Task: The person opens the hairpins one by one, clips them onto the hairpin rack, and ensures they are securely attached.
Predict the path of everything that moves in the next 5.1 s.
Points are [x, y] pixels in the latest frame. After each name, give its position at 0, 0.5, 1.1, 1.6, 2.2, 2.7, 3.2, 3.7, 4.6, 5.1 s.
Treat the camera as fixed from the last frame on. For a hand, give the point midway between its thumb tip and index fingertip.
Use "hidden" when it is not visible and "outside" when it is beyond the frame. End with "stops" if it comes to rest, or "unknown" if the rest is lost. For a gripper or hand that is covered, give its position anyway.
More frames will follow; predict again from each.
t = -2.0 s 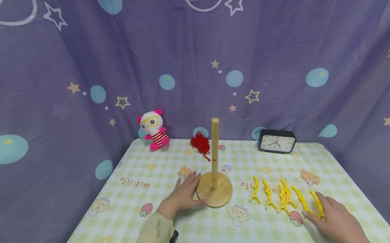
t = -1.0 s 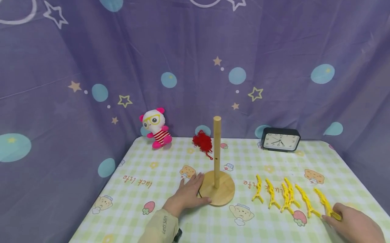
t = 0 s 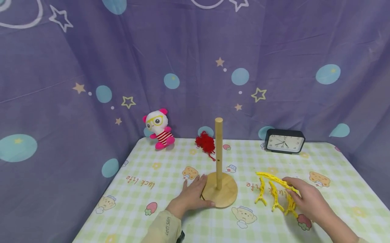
yellow hair clip: [278, 181] [250, 178] [230, 177] [222, 178] stops
yellow hair clip: [310, 201] [310, 201] [310, 201] [310, 201] [310, 201] [310, 201] [310, 201] [310, 201] [312, 193] [290, 178]
right hand: [279, 186] [253, 180] [233, 179] [226, 179] [240, 180] [272, 189] [299, 199] [308, 217] [310, 208] [292, 187]

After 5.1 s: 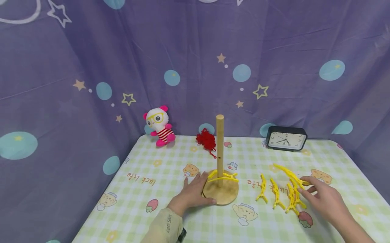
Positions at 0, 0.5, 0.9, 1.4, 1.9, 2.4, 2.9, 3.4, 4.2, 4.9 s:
yellow hair clip: [291, 175] [274, 172] [253, 172] [232, 171] [224, 172] [223, 175] stops
right hand: [294, 185] [275, 179] [257, 176] [237, 173] [230, 174] [232, 174] [261, 181] [288, 195] [294, 203] [298, 199]

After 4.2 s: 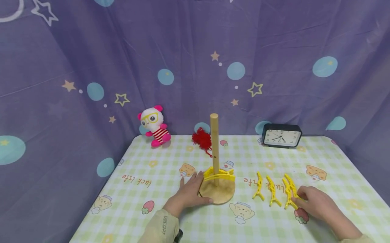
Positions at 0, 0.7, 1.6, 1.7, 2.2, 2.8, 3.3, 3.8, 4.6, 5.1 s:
yellow hair clip: [292, 187] [293, 183] [264, 165] [260, 164] [243, 166] [223, 167] [219, 171] stops
right hand: [290, 200] [294, 196] [269, 170] [265, 168] [250, 167] [229, 167] [226, 169] [246, 172] [278, 188] [281, 199]

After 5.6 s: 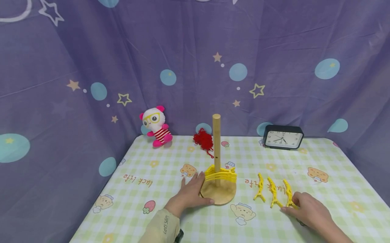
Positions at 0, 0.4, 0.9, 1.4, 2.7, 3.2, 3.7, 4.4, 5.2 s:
yellow hair clip: [289, 193] [288, 191] [280, 174] [263, 167] [221, 169] stops
right hand: [282, 209] [284, 206] [282, 184] [267, 174] [226, 169] [248, 171] [267, 186] [267, 205] [272, 197]

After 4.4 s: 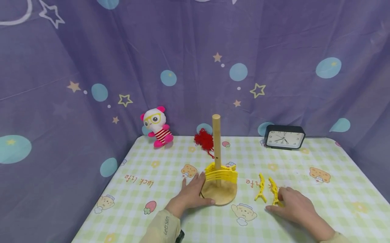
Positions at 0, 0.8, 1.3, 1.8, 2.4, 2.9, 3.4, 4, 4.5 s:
yellow hair clip: [274, 190] [277, 186] [264, 168] [250, 161] [228, 164] [221, 167] stops
right hand: [269, 205] [273, 197] [266, 177] [256, 165] [235, 165] [227, 167] [242, 170] [258, 186] [254, 198]

